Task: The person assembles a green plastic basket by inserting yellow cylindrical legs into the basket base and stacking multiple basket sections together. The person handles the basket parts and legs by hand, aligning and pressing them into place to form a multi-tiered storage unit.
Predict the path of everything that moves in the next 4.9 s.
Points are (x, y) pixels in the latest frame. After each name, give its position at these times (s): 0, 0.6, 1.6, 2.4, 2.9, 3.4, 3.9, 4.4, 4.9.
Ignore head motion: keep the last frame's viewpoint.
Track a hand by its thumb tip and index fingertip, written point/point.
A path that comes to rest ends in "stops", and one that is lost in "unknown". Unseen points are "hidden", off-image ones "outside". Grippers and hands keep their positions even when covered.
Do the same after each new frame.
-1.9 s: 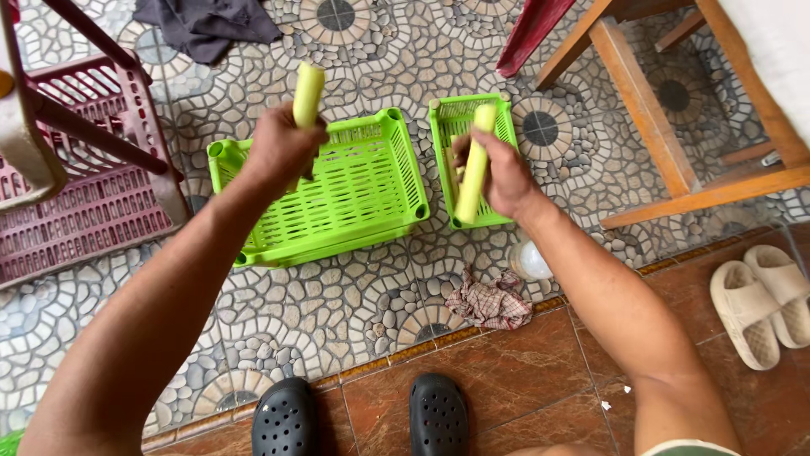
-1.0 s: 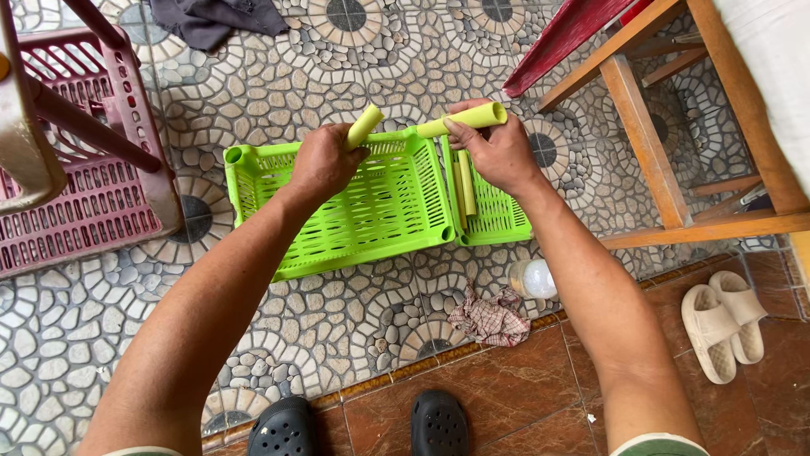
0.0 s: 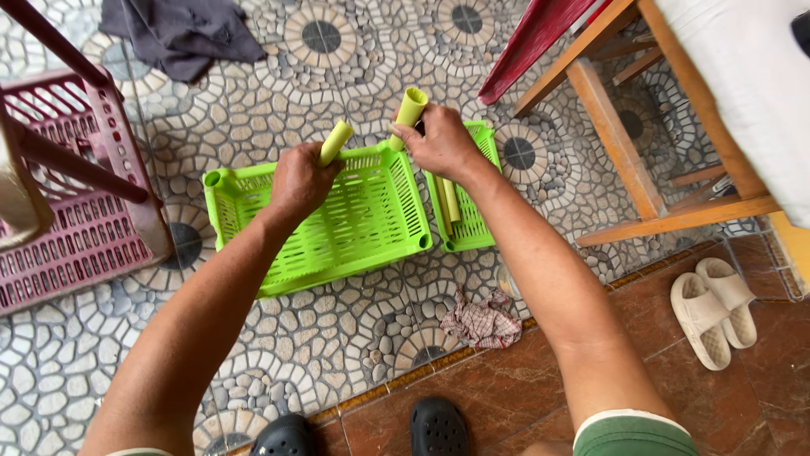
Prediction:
yellow-green plastic tube leg: (406, 119) (423, 104) stops
yellow-green plastic tube leg: (332, 146) (305, 171) (241, 140) (201, 139) (202, 144) (206, 146) (209, 111) stops
yellow-green plastic tube leg: (452, 199) (452, 199) (452, 199) (452, 199) (452, 199) (452, 199) (452, 199) (452, 199) (486, 159)
yellow-green plastic tube leg: (443, 205) (443, 205) (443, 205) (443, 205) (443, 205) (443, 205) (443, 205) (443, 205) (472, 187)
green plastic basket rack base: (321, 215) (337, 219) (352, 216) (342, 219) (342, 219) (343, 218) (333, 211) (332, 193) (331, 190)
left hand: (342, 167)/(333, 159) (328, 194)/(304, 144) (269, 235)/(247, 181) (262, 232)/(232, 166) (262, 234)/(233, 171) (262, 229)/(241, 179) (239, 217)/(223, 174) (243, 194)/(230, 173) (228, 172)/(207, 145)
right hand: (394, 130)/(397, 125) (343, 188)/(345, 161) (265, 139)/(261, 127) (214, 147)/(211, 130) (218, 154)/(208, 137) (226, 154)/(218, 143) (403, 191)/(384, 178) (455, 201)/(467, 174) (464, 196)/(475, 177)

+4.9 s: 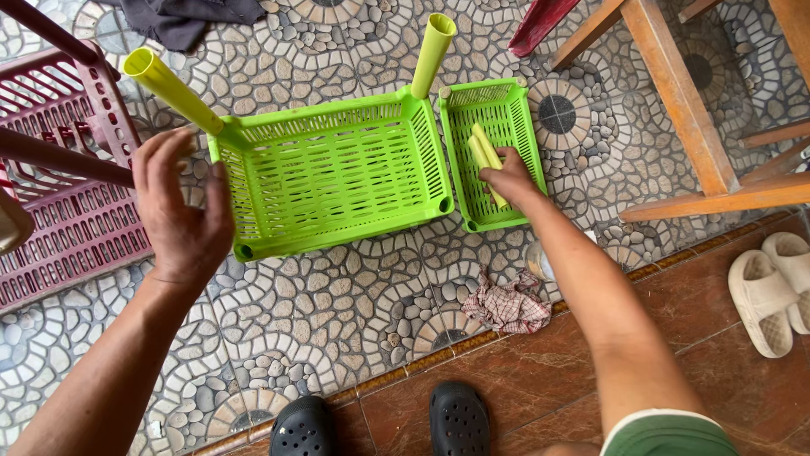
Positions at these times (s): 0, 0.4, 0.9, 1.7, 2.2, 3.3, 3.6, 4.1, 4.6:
yellow-green plastic tube leg: (490, 155) (458, 261) (408, 371) (489, 261) (495, 238) (477, 233) (471, 225) (463, 212) (453, 202)
yellow-green plastic tube leg: (485, 171) (460, 240) (420, 322) (368, 218) (379, 219) (380, 224) (379, 225) (376, 228) (361, 236)
left hand: (215, 159)/(189, 131) (400, 247)/(432, 210) (423, 315)/(418, 294) (391, 223)/(389, 205) (394, 228)/(388, 223) (393, 233)/(386, 220) (392, 232)/(385, 221) (392, 235)/(385, 218) (384, 237)/(383, 217)
right hand: (480, 175)/(494, 153) (474, 225)/(456, 202) (457, 267)/(429, 267) (504, 179)/(499, 170) (493, 178)/(495, 167) (461, 197)/(467, 182) (456, 198)/(463, 181) (448, 196)/(455, 180) (438, 208)/(452, 163)

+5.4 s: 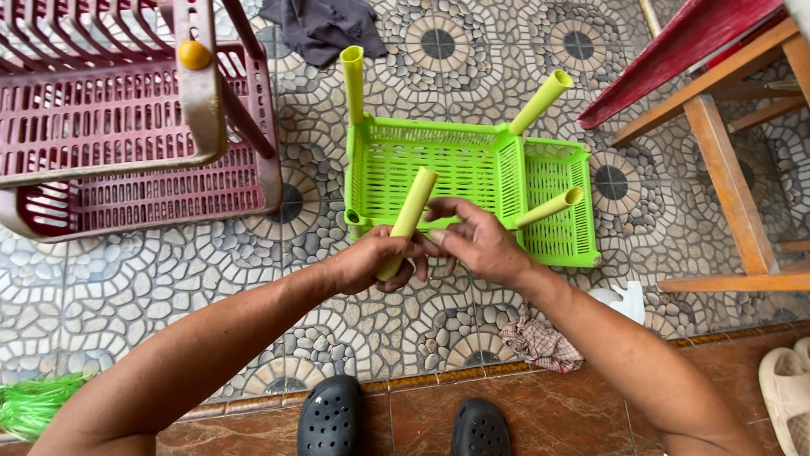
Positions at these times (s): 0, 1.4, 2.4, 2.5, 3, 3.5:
yellow-green plastic tube leg: (408, 222) (422, 196) (398, 206) (398, 208) (394, 209) (388, 205)
green plastic basket rack base: (434, 175) (458, 177) (464, 175) stops
left hand: (416, 250)/(432, 255) (377, 197)/(393, 205) (381, 197)/(398, 208) (379, 193)/(398, 209) (370, 175)/(371, 175) (395, 191)/(385, 188)
right hand: (440, 238)/(429, 208) (398, 205)/(403, 202) (380, 216)/(392, 211) (381, 219)/(393, 211) (398, 237)/(402, 205) (415, 247)/(417, 211)

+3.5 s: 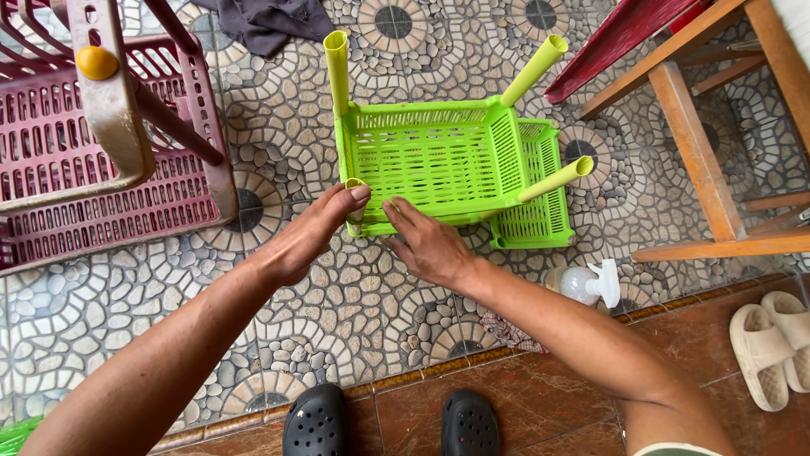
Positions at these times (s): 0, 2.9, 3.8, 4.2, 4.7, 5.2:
yellow-green plastic tube leg: (356, 205) (368, 193) (369, 175) stops
green basket tray with corner caps: (532, 184) (532, 184) (657, 141) (625, 236) (526, 333) (537, 143)
left hand: (359, 192)/(352, 187) (359, 225)/(355, 210) (388, 297)/(378, 273) (445, 305)/(428, 282) (433, 404)/(425, 385) (372, 252)/(365, 260)
right hand: (390, 246)/(388, 208) (551, 48)/(546, 68) (704, 132)/(685, 134) (731, 195)/(696, 191) (646, 301)/(609, 278) outside/(724, 127)

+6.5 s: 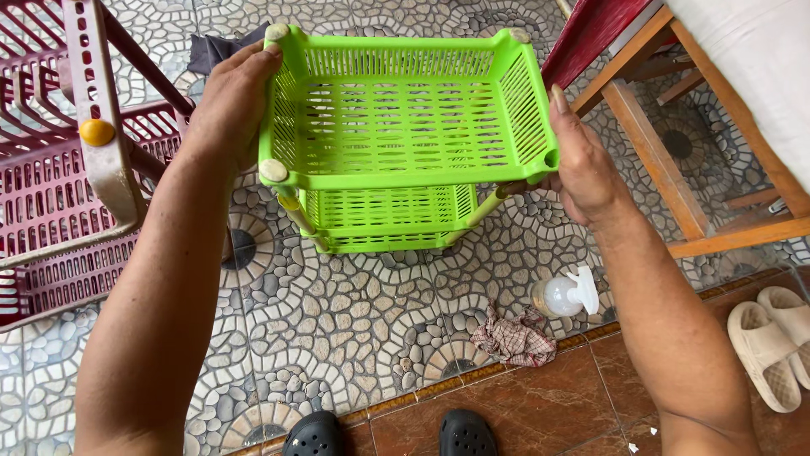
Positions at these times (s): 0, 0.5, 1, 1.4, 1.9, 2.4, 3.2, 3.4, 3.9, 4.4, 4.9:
green basket tray with corner caps: (405, 111) (392, 109) (390, 116) (387, 118) (387, 119) (390, 121) (389, 120) (386, 120) (386, 120) (379, 125) (381, 126)
left hand: (271, 48)/(287, 43) (266, 44)/(284, 52) (262, 45)/(284, 60) (257, 47)/(276, 52) (260, 53)/(278, 59) (263, 55)/(286, 62) (260, 59)/(277, 72) (260, 55)/(279, 75) (259, 58)/(274, 80) stops
right hand: (562, 97)/(507, 99) (545, 54)/(499, 77) (523, 51)/(485, 73) (504, 58)/(481, 81) (497, 57)/(478, 84) (497, 54)/(480, 83) (497, 57)/(483, 85) (494, 57)/(479, 85) (493, 47)/(479, 77) (492, 55)/(480, 88) (492, 57)/(482, 90)

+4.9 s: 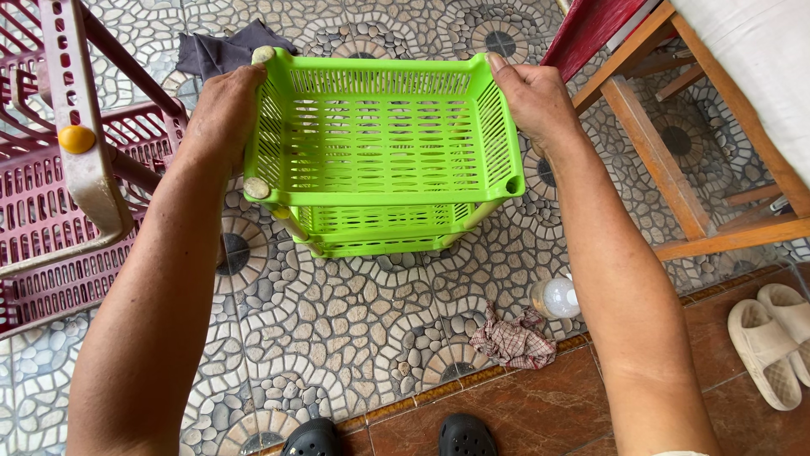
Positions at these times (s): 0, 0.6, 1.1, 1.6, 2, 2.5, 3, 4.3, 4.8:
left hand: (256, 65)/(270, 81) (254, 66)/(271, 83) (257, 65)/(274, 82) (261, 67)/(275, 76) (251, 65)/(272, 73) (313, 264)/(258, 200) (305, 222)/(279, 190) (449, 247)/(462, 210) (462, 214)/(515, 167)
right hand: (494, 59)/(483, 92) (492, 56)/(480, 80) (491, 46)/(479, 77) (493, 48)/(481, 81) (510, 47)/(493, 65) (578, 106)/(561, 118) (313, 231)/(265, 198) (517, 217)/(515, 180) (483, 213)/(493, 205)

